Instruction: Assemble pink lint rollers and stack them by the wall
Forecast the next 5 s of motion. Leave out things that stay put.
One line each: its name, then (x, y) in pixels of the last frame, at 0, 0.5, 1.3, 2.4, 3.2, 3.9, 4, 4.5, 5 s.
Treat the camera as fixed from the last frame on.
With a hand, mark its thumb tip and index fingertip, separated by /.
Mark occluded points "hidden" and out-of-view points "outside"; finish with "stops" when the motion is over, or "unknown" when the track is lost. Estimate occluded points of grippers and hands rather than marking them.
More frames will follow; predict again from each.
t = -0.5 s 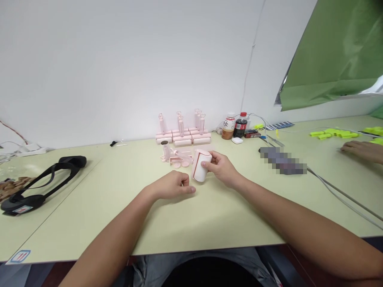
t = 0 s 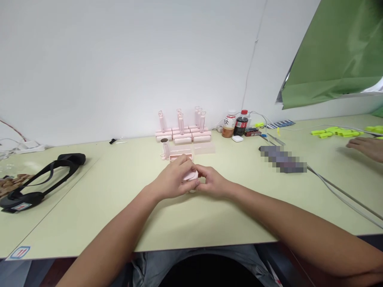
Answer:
pink lint roller frame: (190, 180) (188, 188) (188, 188) (185, 193) stops
white adhesive roll: (191, 175) (191, 182) (190, 176) (196, 170) (197, 168) (196, 168) (196, 168) (188, 159) (189, 160)
clear handle tube: (176, 178) (168, 204) (176, 204) (169, 207) stops
pink heart handle tip: (158, 187) (151, 217) (163, 227) (154, 228) stops
left hand: (208, 181)/(205, 176) (193, 177)/(191, 173) (202, 168)/(188, 167) (193, 170)/(196, 161) (193, 172)/(199, 164) (204, 172)/(200, 156) (201, 166)/(199, 160) (193, 157)/(191, 160) (194, 159)/(191, 161)
right hand: (201, 187)/(196, 177) (195, 190)/(199, 184) (197, 180)/(200, 181) (206, 177)/(203, 168) (207, 175)/(204, 167) (207, 164)/(204, 172) (207, 163)/(203, 170) (212, 161)/(205, 161) (212, 164)/(205, 162)

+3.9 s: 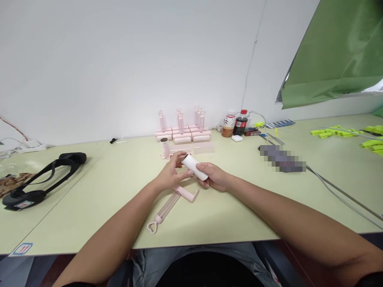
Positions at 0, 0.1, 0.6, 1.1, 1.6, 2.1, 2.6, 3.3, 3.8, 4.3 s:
pink lint roller frame: (185, 192) (185, 192) (185, 192) (185, 192) (185, 192) (185, 192) (185, 192) (185, 192) (186, 194) (184, 182)
white adhesive roll: (195, 167) (195, 167) (187, 158) (188, 159) (178, 148) (179, 149) (180, 150) (222, 130) (219, 141) (219, 141)
round pink end cap: hidden hidden (200, 164) (201, 165) (208, 159) (213, 154) (212, 161) stops
clear handle tube: (169, 206) (169, 206) (169, 206) (169, 206) (169, 206) (169, 206) (169, 206) (169, 206) (169, 206) (185, 207)
pink heart handle tip: (153, 226) (153, 226) (153, 226) (153, 226) (153, 226) (153, 226) (153, 226) (153, 226) (154, 226) (192, 230)
left hand: (203, 171)/(200, 155) (200, 165)/(198, 159) (193, 156)/(190, 159) (193, 158)/(190, 159) (184, 150)/(181, 153) (184, 149)/(182, 152) (186, 150)/(184, 154) (202, 171)/(202, 172) (197, 183)/(198, 179) (198, 185)/(189, 185)
right hand: (206, 163)/(204, 171) (206, 162)/(203, 169) (211, 160)/(205, 160) (211, 163)/(204, 161) (215, 162)/(213, 160) (222, 158)/(220, 152) (225, 155)/(220, 150) (236, 121)/(236, 119) (226, 136)/(229, 134) (241, 129)/(241, 130)

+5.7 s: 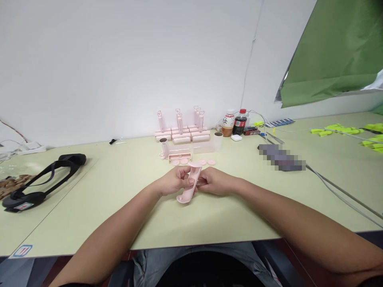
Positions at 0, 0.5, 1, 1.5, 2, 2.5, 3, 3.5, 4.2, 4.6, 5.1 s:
pink lint roller frame: (190, 184) (185, 174) (194, 175) (209, 152) (204, 153) stops
clear handle tube: (200, 180) (202, 163) (201, 164) hidden hidden hidden hidden (228, 147) (195, 169) (195, 170) (195, 180)
pink heart handle tip: hidden hidden hidden hidden hidden hidden hidden (231, 161) (216, 167) (207, 170) (203, 180)
left hand: (210, 182)/(209, 180) (203, 171)/(198, 175) (208, 178)/(204, 175) (201, 170)/(200, 172) (202, 174)/(202, 176) (203, 175)/(202, 177) (202, 175)/(202, 177) (202, 175)/(202, 177) (208, 175)/(208, 166) (201, 170)/(197, 171) (210, 184)/(202, 184)
right hand: (210, 188)/(210, 191) (211, 170)/(220, 171) (214, 177)/(212, 177) (228, 153)/(228, 153) (226, 152)/(227, 154) (227, 154)/(229, 156) (230, 150)/(233, 151) (229, 146)/(231, 144) (212, 177)/(218, 177) (214, 174)/(216, 174) (212, 183)/(214, 183)

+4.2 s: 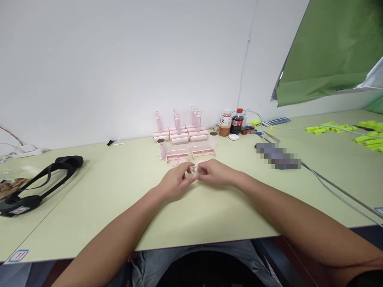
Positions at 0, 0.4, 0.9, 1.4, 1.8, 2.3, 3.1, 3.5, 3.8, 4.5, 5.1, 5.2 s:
clear handle tube: (194, 170) (194, 170) (194, 181) (203, 165) (206, 161) (220, 143) stops
pink heart handle tip: (215, 167) (206, 170) (201, 180) (190, 170) (215, 150) (225, 141) (226, 143) (227, 144) (225, 146) (223, 147) stops
left hand: (207, 176)/(206, 166) (199, 170)/(196, 171) (209, 184)/(201, 184) (203, 173)/(204, 165) (207, 180)/(216, 165) (207, 185)/(212, 179) stops
right hand: (211, 177)/(216, 177) (213, 175)/(215, 174) (210, 183)/(212, 183) (208, 162)/(212, 168) (217, 150)/(216, 151) (228, 141)/(229, 139) (237, 141)/(238, 143) (234, 146)/(235, 143) (236, 144)/(234, 140) (233, 145)/(233, 145) (218, 157)/(217, 160) (215, 163)/(213, 164)

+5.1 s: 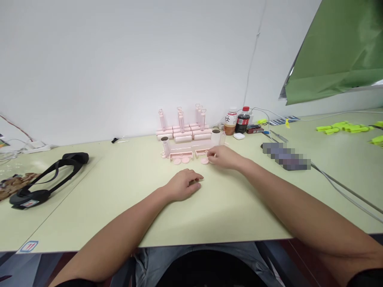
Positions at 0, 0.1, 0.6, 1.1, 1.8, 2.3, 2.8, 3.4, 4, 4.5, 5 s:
pink lint roller: (164, 132) (164, 132) (164, 132) (164, 132) (165, 130) (162, 127) (182, 110) (210, 138) (193, 172) (218, 135) (212, 138)
translucent roller cover: hidden hidden hidden hidden hidden (162, 130) (184, 114) (211, 132) (184, 168) (184, 165) (187, 164)
left hand: (211, 184)/(215, 179) (211, 184)/(216, 180) (179, 139)/(183, 137) (168, 117)/(168, 109) (170, 119)/(171, 116) (162, 110)/(164, 109) (157, 91)/(161, 90) (211, 170)/(206, 170) (198, 165)/(198, 154) (192, 170)/(195, 157) (194, 168)/(198, 158)
right hand: (221, 156)/(220, 159) (218, 161)/(216, 163) (217, 162)/(216, 167) (215, 164)/(211, 165) (210, 163)/(210, 162) (208, 162)/(205, 155) (207, 156)/(207, 144) (217, 145)/(212, 149) (206, 172)/(211, 179) (227, 137)/(227, 144) (222, 141)/(222, 149)

